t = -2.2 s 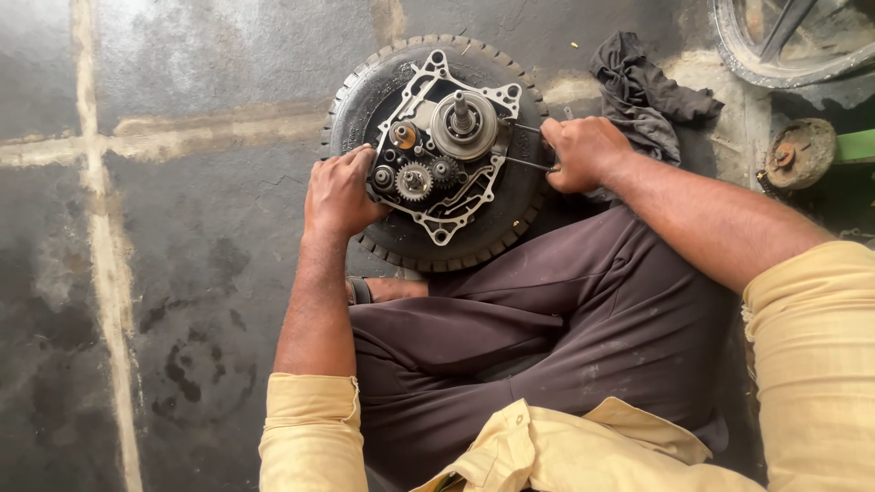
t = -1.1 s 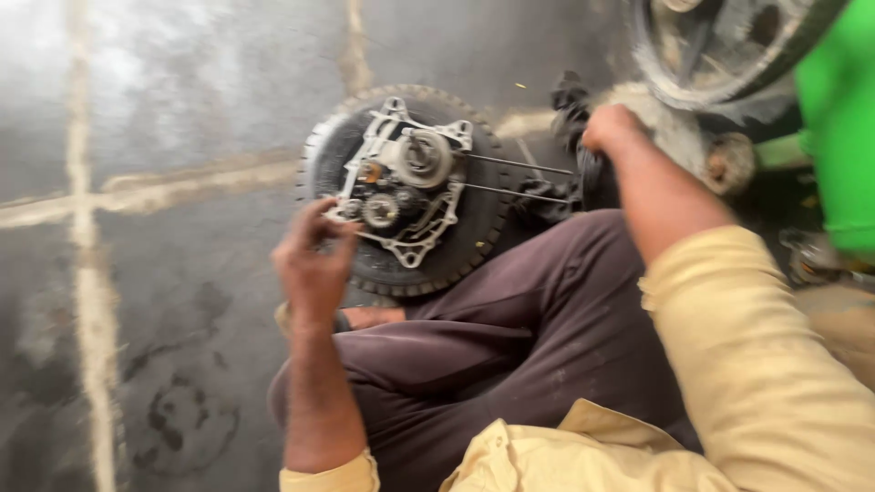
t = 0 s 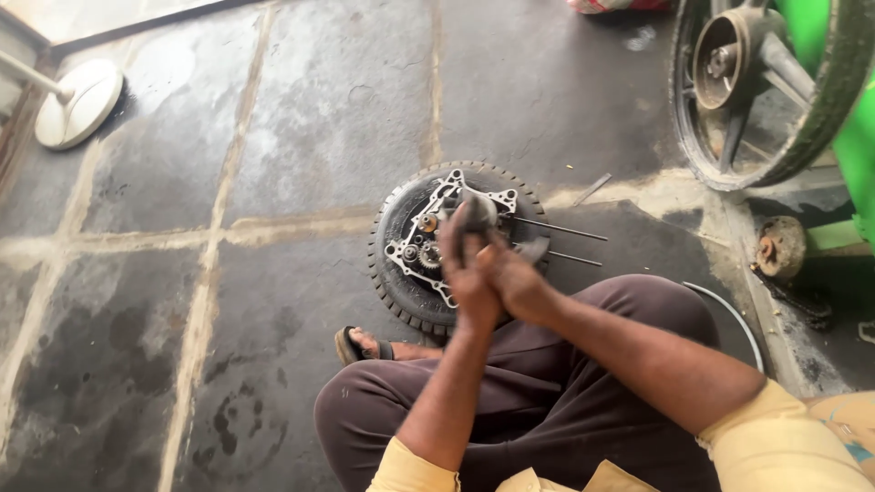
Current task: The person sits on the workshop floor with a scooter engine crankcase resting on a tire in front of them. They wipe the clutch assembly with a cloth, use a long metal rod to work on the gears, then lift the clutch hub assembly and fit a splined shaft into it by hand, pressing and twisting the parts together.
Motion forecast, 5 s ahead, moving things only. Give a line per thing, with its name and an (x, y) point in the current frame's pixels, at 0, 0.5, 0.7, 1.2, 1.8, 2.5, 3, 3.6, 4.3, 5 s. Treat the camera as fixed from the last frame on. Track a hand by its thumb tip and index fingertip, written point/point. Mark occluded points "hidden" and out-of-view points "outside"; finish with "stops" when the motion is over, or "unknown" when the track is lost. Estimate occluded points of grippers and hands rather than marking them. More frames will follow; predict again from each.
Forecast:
dark grey cloth rag: (481, 225) (502, 251) (523, 218) (454, 319) (484, 261) (448, 288) (482, 313) (487, 313) (461, 272) (522, 252)
left hand: (490, 238)/(466, 207) (450, 264)/(495, 235) (592, 324)/(593, 281) (459, 273)/(476, 270) (446, 278)/(503, 256) (504, 302)/(481, 276) (520, 332)/(509, 309) (521, 337)/(510, 321) (509, 350)/(523, 348) (526, 353)/(517, 353)
right hand: (500, 229)/(478, 198) (488, 257)/(485, 239) (559, 177)/(532, 189) (481, 330)/(483, 355) (476, 272)/(477, 255) (506, 297)/(471, 307) (505, 366)/(503, 357) (507, 381)/(508, 374) (509, 253)/(513, 253) (564, 270)/(556, 264)

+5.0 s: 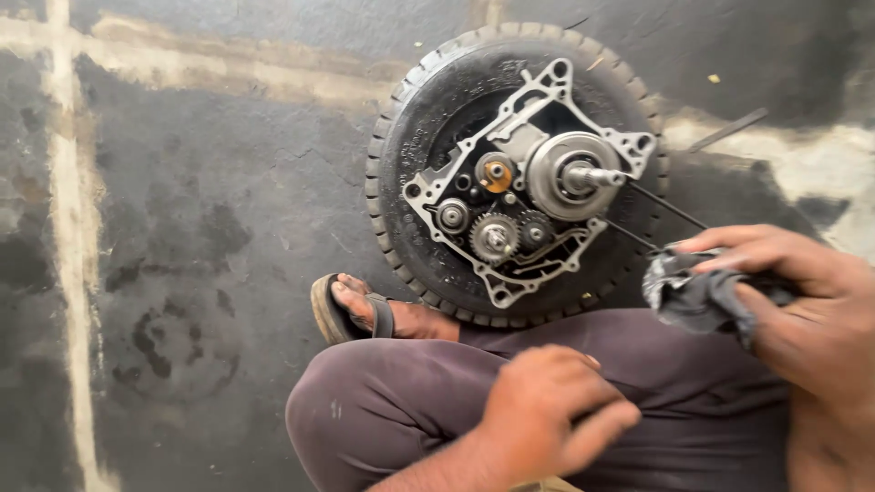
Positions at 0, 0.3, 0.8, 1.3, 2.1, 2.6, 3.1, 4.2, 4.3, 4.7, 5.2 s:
dark grey cloth rag: (704, 294) (678, 278) (695, 251) (832, 224) (784, 196) (835, 254) stops
left hand: (627, 415)/(607, 401) (629, 414)/(608, 394) (568, 343)/(554, 338) (521, 253)/(484, 259) (519, 237)/(478, 256) (527, 239)/(478, 254) stops
right hand: (710, 287)/(706, 279) (680, 261)/(686, 252) (678, 224)/(700, 209) (809, 178)/(840, 159) (744, 161)/(775, 143) (577, 251)/(598, 228) (547, 248)/(574, 246) (655, 213)/(661, 190) (655, 216)/(660, 194) (655, 211)/(663, 191) (660, 221)/(666, 200)

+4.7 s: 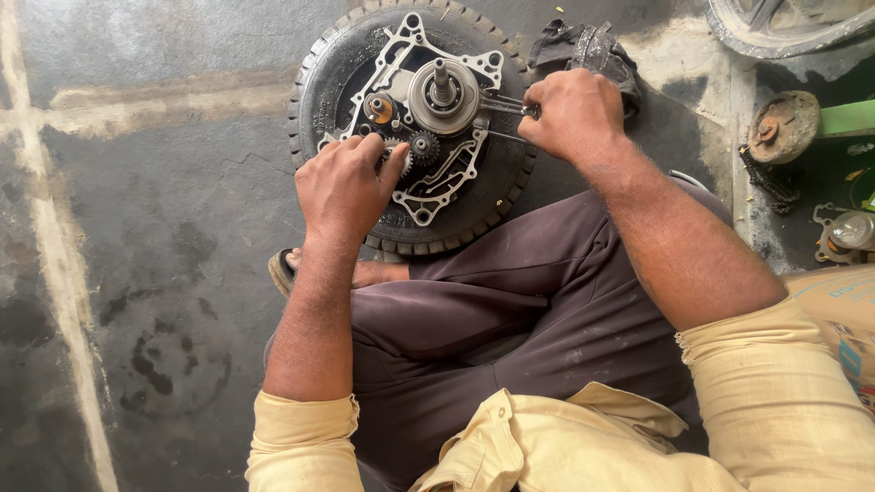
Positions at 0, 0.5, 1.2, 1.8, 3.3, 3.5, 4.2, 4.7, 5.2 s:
left hand: (406, 147)/(372, 171) (407, 147)/(372, 170) (405, 150)/(373, 166) (410, 146)/(381, 155) (452, 157)/(440, 120) (452, 157)/(444, 119) (445, 161)/(437, 125) stops
right hand: (526, 117)/(530, 101) (529, 121)/(530, 105) (460, 112)/(466, 35) (450, 111)/(446, 58) (461, 102)/(430, 48) (464, 92)/(422, 51) (429, 117)/(444, 34) (524, 43)/(507, 9) (471, 80)/(434, 35)

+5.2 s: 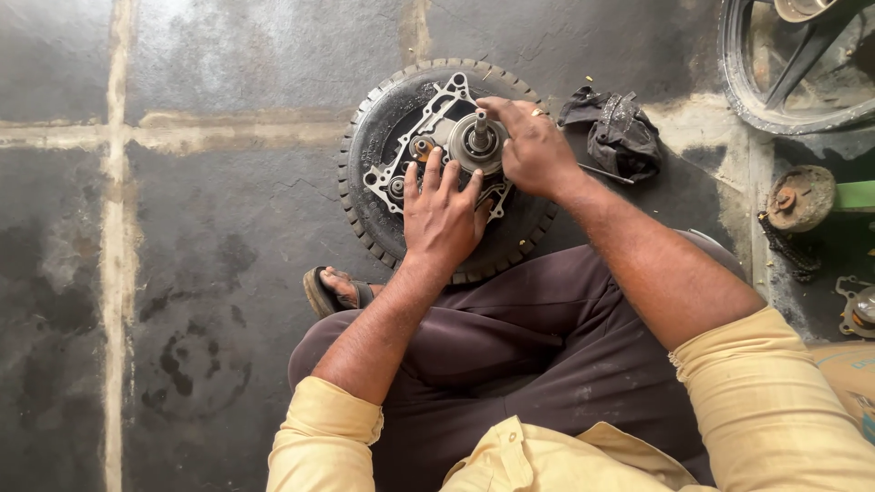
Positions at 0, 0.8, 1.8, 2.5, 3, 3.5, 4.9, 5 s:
right hand: (512, 138)/(484, 98) (514, 131)/(483, 98) (452, 86)/(462, 126) (456, 84)/(465, 127) (475, 76)/(469, 117) (457, 89)/(461, 127) (477, 79)/(472, 119) (474, 78)/(468, 118)

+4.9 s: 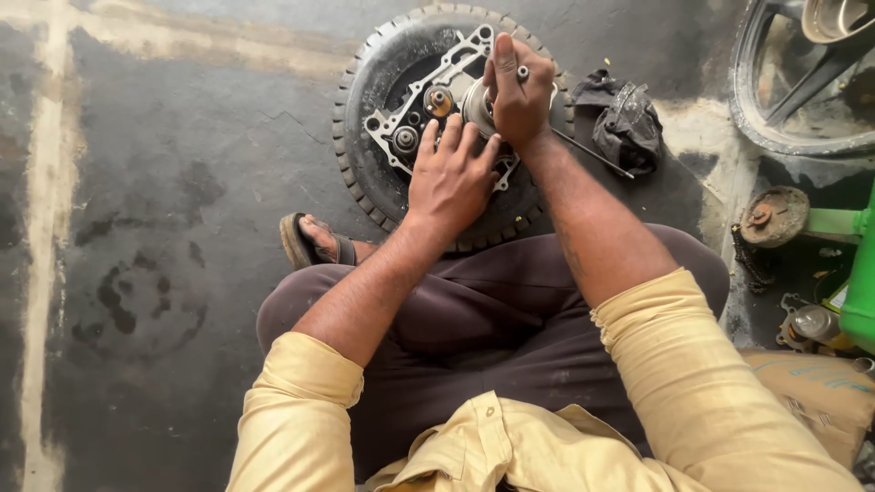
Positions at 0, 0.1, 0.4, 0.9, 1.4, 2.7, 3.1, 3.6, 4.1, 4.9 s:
steel crankshaft assembly (hub with splined shaft): (492, 107) (493, 104) (499, 108) (510, 112) (509, 106) (538, 186) (534, 191) (544, 197) (550, 196) (537, 175)
left hand: (489, 174)/(494, 133) (492, 175)/(493, 129) (500, 172)/(490, 140) (503, 165)/(475, 88) (496, 166)/(444, 84) (513, 225)/(476, 175) (507, 227)/(479, 164) (537, 243)/(502, 174) (504, 195)/(532, 205) (477, 206)/(485, 242)
right hand: (510, 42)/(492, 85) (508, 40)/(489, 84) (510, 30)/(492, 78) (530, 45)/(506, 86) (536, 8)/(512, 60) (714, 72)/(662, 130) (703, 69)/(652, 141) (698, 69)/(653, 139) (706, 66)/(658, 139) (626, 79)/(608, 93)

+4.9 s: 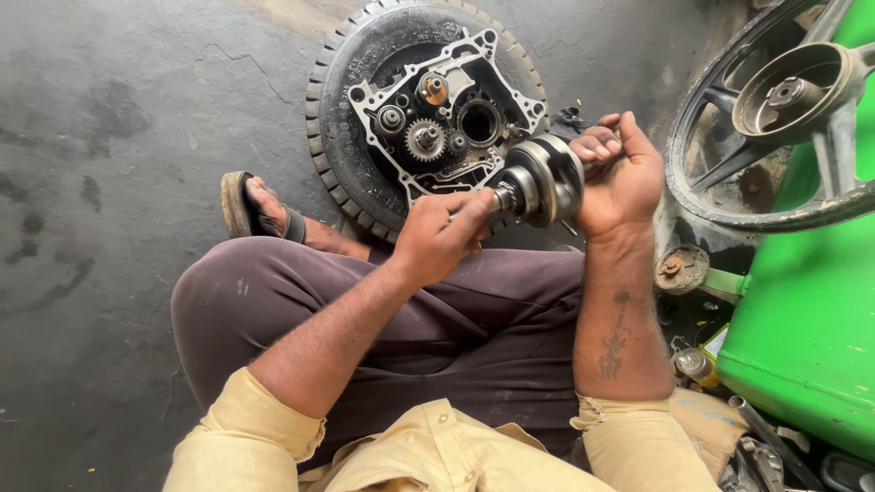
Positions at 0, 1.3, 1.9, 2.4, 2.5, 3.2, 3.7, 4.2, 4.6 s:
steel crankshaft assembly (hub with splined shaft): (541, 180) (554, 186) (556, 187) (553, 202) (542, 203) (499, 212) (475, 192) (489, 198) (474, 201)
left hand: (488, 197)/(478, 234) (502, 222)/(486, 201) (488, 208)/(489, 182) (506, 207)/(497, 190) (522, 241)/(504, 177) (468, 205)/(494, 181) (425, 177)/(480, 188) (424, 180)/(484, 198) (421, 179)/(478, 184)
right hand: (632, 115)/(618, 123) (715, 114)/(656, 159) (749, 147)/(671, 183) (774, 177)/(686, 196) (762, 175)/(678, 199) (572, 168)/(520, 142) (666, 134)/(597, 158) (561, 165)/(485, 129) (591, 123)/(531, 137)

